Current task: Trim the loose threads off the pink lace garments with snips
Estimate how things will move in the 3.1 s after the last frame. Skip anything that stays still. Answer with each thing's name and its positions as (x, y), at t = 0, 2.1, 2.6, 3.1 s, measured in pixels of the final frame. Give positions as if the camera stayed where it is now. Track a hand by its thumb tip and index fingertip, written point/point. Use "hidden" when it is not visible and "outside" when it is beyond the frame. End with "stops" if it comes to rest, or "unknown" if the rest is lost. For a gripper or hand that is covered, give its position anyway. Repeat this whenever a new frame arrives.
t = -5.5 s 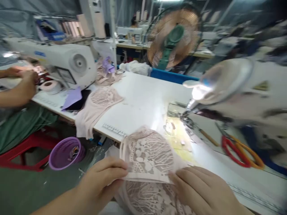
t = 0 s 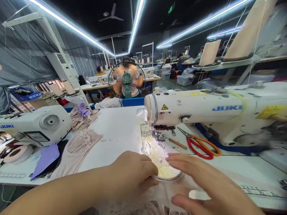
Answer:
pink lace garment: (162, 176) (124, 198) (120, 186) (116, 182)
left hand: (153, 181)/(155, 180) (124, 169)/(127, 153) (121, 166)/(126, 156) (121, 166)/(121, 156)

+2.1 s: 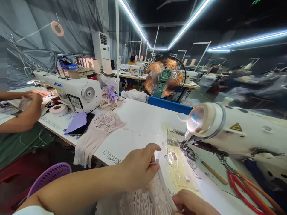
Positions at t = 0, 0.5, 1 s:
pink lace garment: (150, 196) (149, 182) (147, 177)
left hand: (154, 167)/(159, 152) (151, 162)/(158, 154) (153, 163)/(153, 152)

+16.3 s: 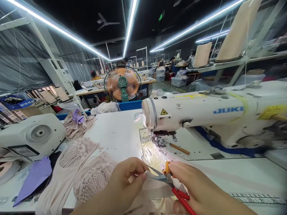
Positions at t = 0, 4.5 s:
pink lace garment: (65, 167) (88, 195)
left hand: (145, 174)/(142, 181) (99, 151)/(98, 151)

